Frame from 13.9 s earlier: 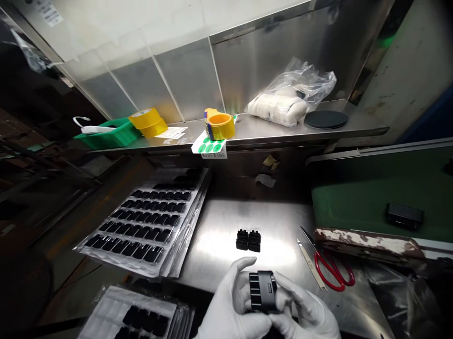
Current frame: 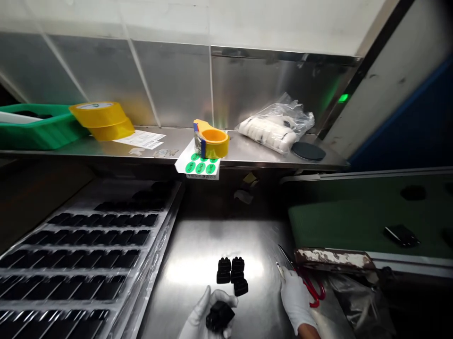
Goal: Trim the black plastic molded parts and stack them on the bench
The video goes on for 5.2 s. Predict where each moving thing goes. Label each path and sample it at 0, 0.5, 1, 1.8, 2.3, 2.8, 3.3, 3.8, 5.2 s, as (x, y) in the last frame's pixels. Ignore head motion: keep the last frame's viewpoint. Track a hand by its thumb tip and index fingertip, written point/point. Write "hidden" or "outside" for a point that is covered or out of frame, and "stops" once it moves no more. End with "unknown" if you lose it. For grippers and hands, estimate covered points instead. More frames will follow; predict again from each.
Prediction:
black plastic molded part: (219, 316) (238, 334) outside outside (228, 331) (223, 331) (220, 319) hidden (228, 290)
slim trimming knife: (282, 274) (278, 298) (275, 298) (270, 299) (263, 321) (256, 334) (249, 322) (256, 281) (280, 275)
left hand: (214, 291)/(227, 301) outside/(252, 335) outside outside outside/(240, 334) outside/(239, 333) outside/(235, 325) unknown
right hand: (283, 274)/(282, 269) (277, 301)/(270, 294) (272, 323)/(250, 320) (262, 304)/(267, 319) (258, 331)/(248, 300) (245, 332)/(238, 306) (245, 322)/(238, 309) (243, 295)/(243, 306) (254, 307)/(253, 283)

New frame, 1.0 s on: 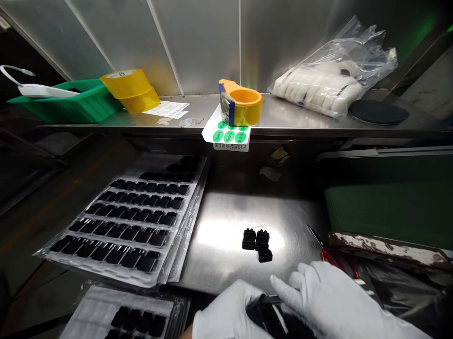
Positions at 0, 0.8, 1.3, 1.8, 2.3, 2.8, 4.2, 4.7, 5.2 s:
black plastic molded part: (265, 255) (265, 255) (265, 255) (265, 255) (265, 255) (265, 255) (265, 255) (263, 252) (270, 264)
black plastic molded part: (268, 315) (265, 316) (258, 291) (254, 291) (251, 281) hidden (251, 254) (250, 250) (256, 264)
slim trimming knife: (304, 270) (302, 273) (294, 290) (286, 299) (277, 286) (288, 253) (305, 249) stops
cluster of black plastic molded parts: (256, 239) (256, 239) (256, 239) (256, 239) (256, 239) (256, 239) (256, 239) (257, 237) (264, 249)
left hand: outside/(269, 316) outside/(280, 336) outside/(270, 296) outside/(270, 296) (281, 326)/(265, 287) unknown
right hand: (304, 294)/(280, 286) (295, 276)/(299, 290) (290, 298)/(278, 270) (275, 296)/(267, 272) (272, 286)/(266, 273) (274, 264)/(273, 274) (276, 271)/(275, 251) (259, 260)/(269, 227) (262, 274)/(275, 240)

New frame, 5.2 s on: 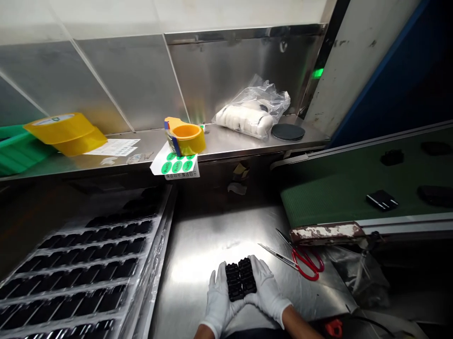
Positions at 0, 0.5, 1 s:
left hand: (243, 299)/(226, 264) (244, 297)/(224, 262) (236, 305)/(219, 260)
right hand: (245, 301)/(252, 257) (245, 301)/(252, 257) (251, 306)/(257, 265)

